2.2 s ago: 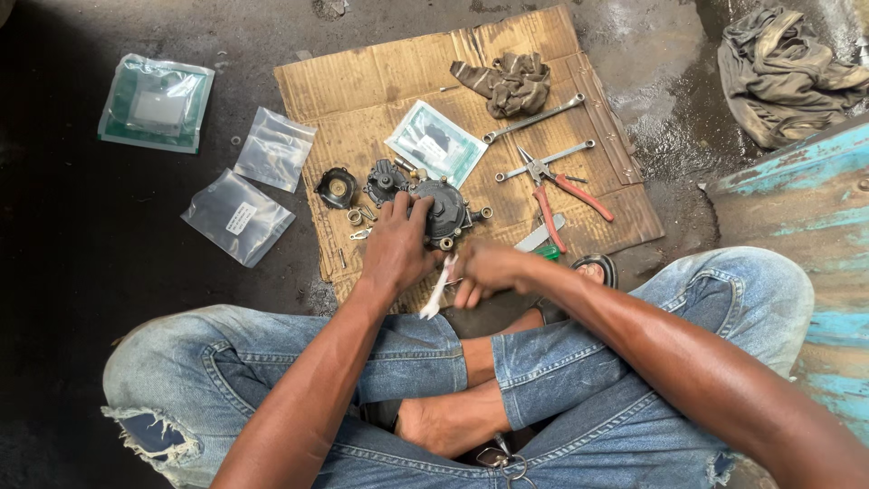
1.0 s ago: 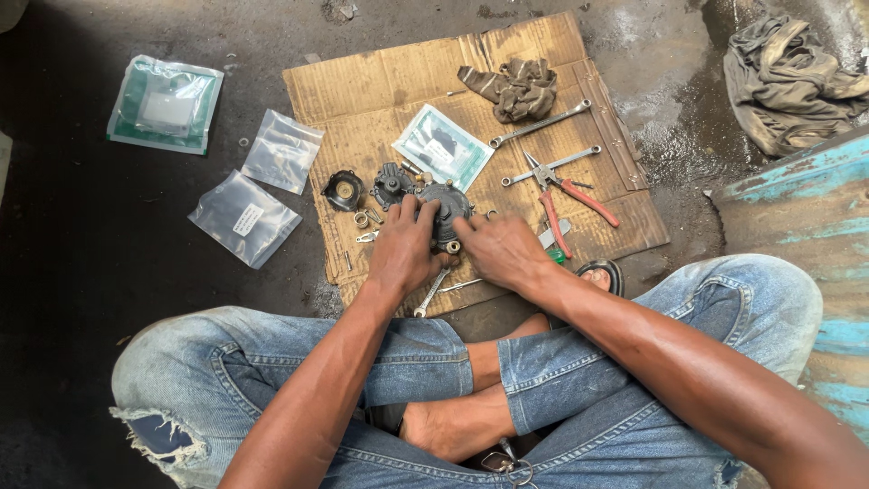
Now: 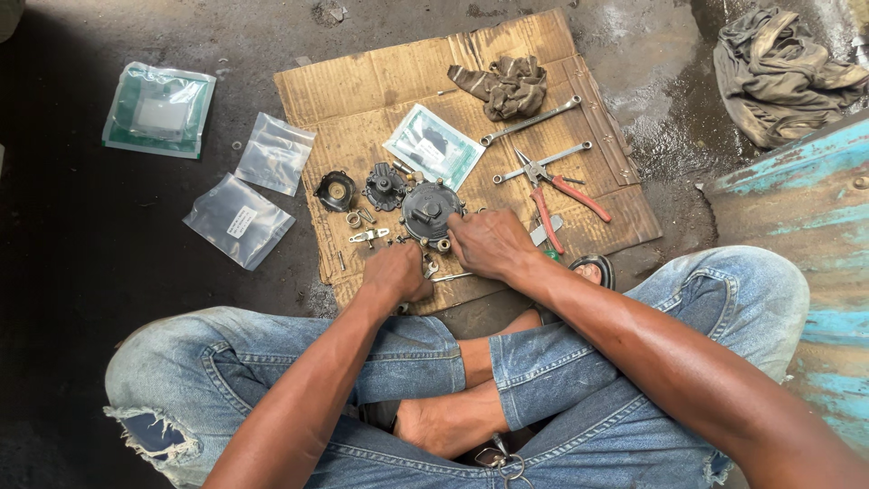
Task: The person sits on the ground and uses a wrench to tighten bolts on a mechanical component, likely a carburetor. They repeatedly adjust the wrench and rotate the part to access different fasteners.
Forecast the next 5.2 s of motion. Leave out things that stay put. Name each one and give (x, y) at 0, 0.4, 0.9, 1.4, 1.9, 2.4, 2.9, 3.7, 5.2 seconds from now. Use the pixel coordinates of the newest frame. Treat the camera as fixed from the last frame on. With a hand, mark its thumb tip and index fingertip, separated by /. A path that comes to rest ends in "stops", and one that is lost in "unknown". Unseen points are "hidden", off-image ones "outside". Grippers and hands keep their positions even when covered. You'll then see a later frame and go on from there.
small silver open-end wrench: (418, 287) (418, 277) (432, 244) (449, 204) (478, 222) (471, 260) (484, 222) (477, 230) (475, 233)
left hand: (415, 280)/(408, 276) (415, 276)/(407, 269) (403, 262)/(395, 261) (446, 232)/(426, 222) (451, 267)/(421, 200) stops
right hand: (450, 232)/(466, 231) (451, 235)/(467, 231) (463, 220)/(480, 226) (468, 209)/(469, 215) (483, 220)/(490, 216) (466, 265)/(471, 276) (482, 221)/(489, 218) (474, 233)/(482, 231) (464, 235)/(475, 242)

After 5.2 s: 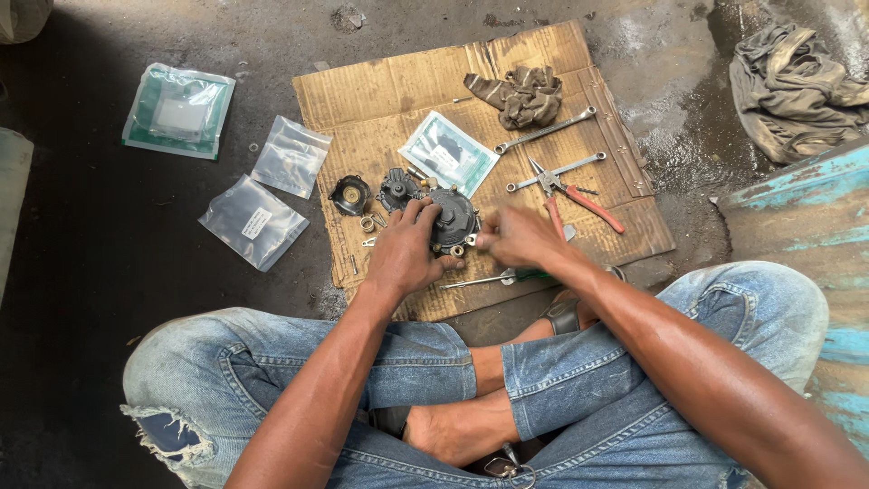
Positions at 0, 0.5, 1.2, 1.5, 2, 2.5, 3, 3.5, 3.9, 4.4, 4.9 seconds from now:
small silver open-end wrench: (486, 240) (490, 228) (484, 238) (499, 265) (478, 228) (483, 268) (477, 229) (472, 233) (469, 235) (468, 232) (470, 224)
right hand: (474, 241)/(485, 249) (485, 228)/(490, 230) (476, 242)/(484, 241) (482, 251)/(484, 262) (475, 233)/(478, 221) (467, 247)/(474, 265) (478, 233)/(486, 225) (480, 224)/(478, 214) (463, 222)/(449, 218) (470, 234)/(452, 216) (475, 225)/(474, 216)

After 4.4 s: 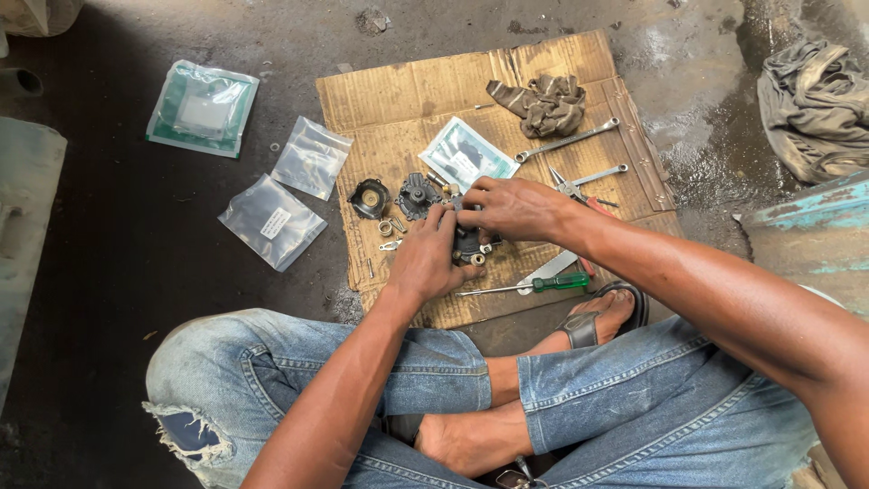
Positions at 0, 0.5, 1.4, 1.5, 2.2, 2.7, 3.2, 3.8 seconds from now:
small silver open-end wrench: (483, 239) (486, 231) (485, 240) (486, 241) (486, 239) (498, 231) (507, 273) (502, 240)
right hand: (486, 241)/(468, 222) (490, 233)/(490, 223) (481, 224)/(484, 221) (481, 225)/(484, 222) (490, 230)/(478, 224) (490, 239)/(500, 222) (492, 255)/(492, 265) (497, 239)/(504, 235)

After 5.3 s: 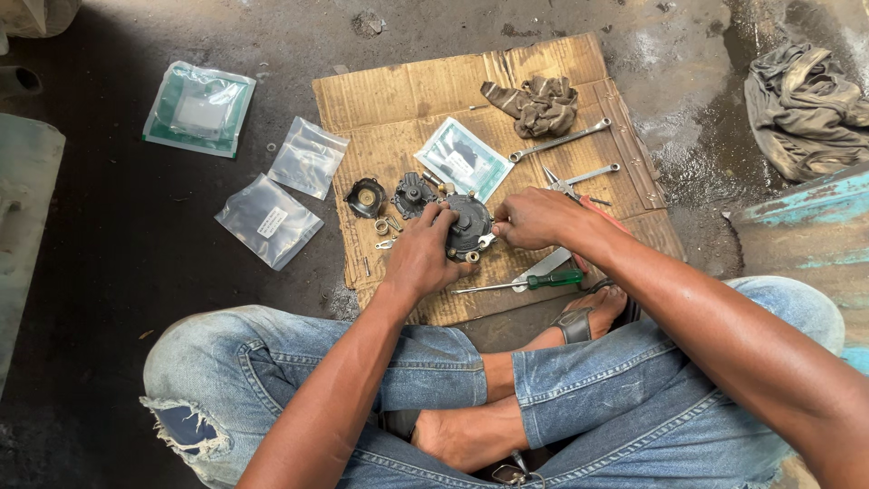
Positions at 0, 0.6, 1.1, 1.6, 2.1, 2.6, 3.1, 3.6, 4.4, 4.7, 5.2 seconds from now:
small silver open-end wrench: (500, 231) (502, 233) (501, 252) (486, 277) (505, 239) (492, 239) (507, 276) (503, 232) (482, 277) (507, 237) (495, 238)
right hand: (498, 232)/(501, 227) (496, 237)/(503, 228) (487, 251)/(497, 257) (477, 250)/(481, 262) (497, 240)/(502, 238) (485, 239)/(495, 230) (487, 253)/(494, 264) (492, 241)/(498, 234) (477, 250)/(473, 267) (496, 241)/(498, 250) (487, 243)/(494, 234)

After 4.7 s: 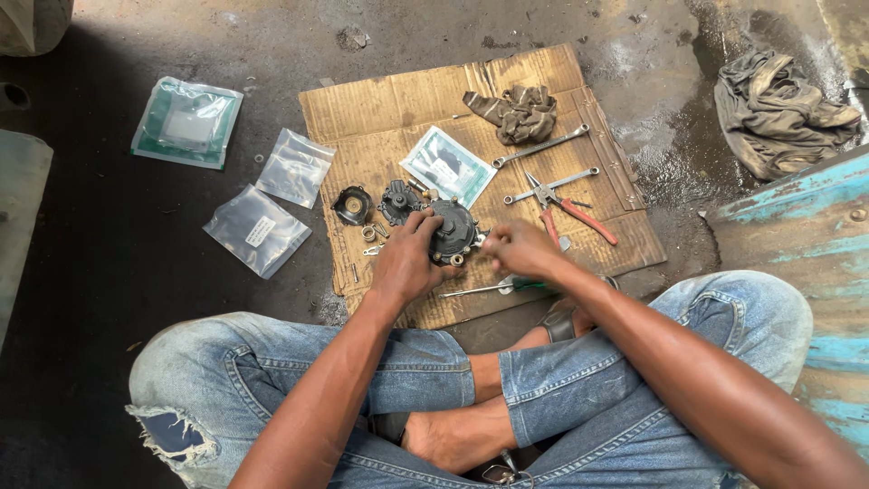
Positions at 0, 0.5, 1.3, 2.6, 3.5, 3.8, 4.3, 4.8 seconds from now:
small silver open-end wrench: (494, 242) (482, 242) (471, 282) (468, 244) (482, 239) (474, 239) (470, 245) (478, 241)
right hand: (483, 245)/(485, 255) (475, 247)/(481, 239) (462, 259)/(464, 272) (465, 235)/(457, 222) (484, 239)/(482, 235) (485, 237)/(481, 235) (478, 236)/(481, 232) (477, 240)/(479, 234)

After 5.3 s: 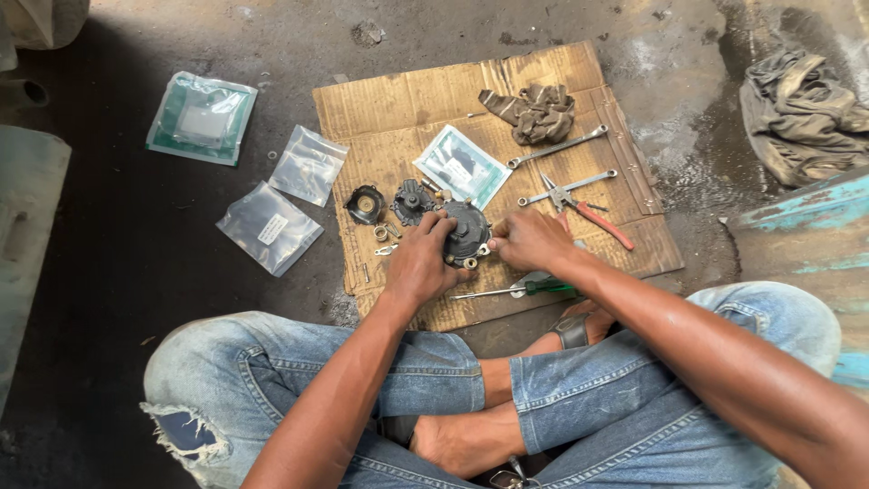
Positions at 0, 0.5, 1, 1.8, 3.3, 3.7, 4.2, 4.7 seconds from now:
small silver open-end wrench: (498, 243) (496, 262) (482, 283) (499, 256) (486, 248) (487, 247) (495, 248) (503, 245)
right hand: (491, 245)/(496, 242) (487, 252)/(490, 271) (476, 263)/(466, 273) (489, 251)/(493, 265) (482, 241)/(492, 236) (485, 247)/(498, 233) (487, 250)/(507, 252) (492, 248)/(497, 255)

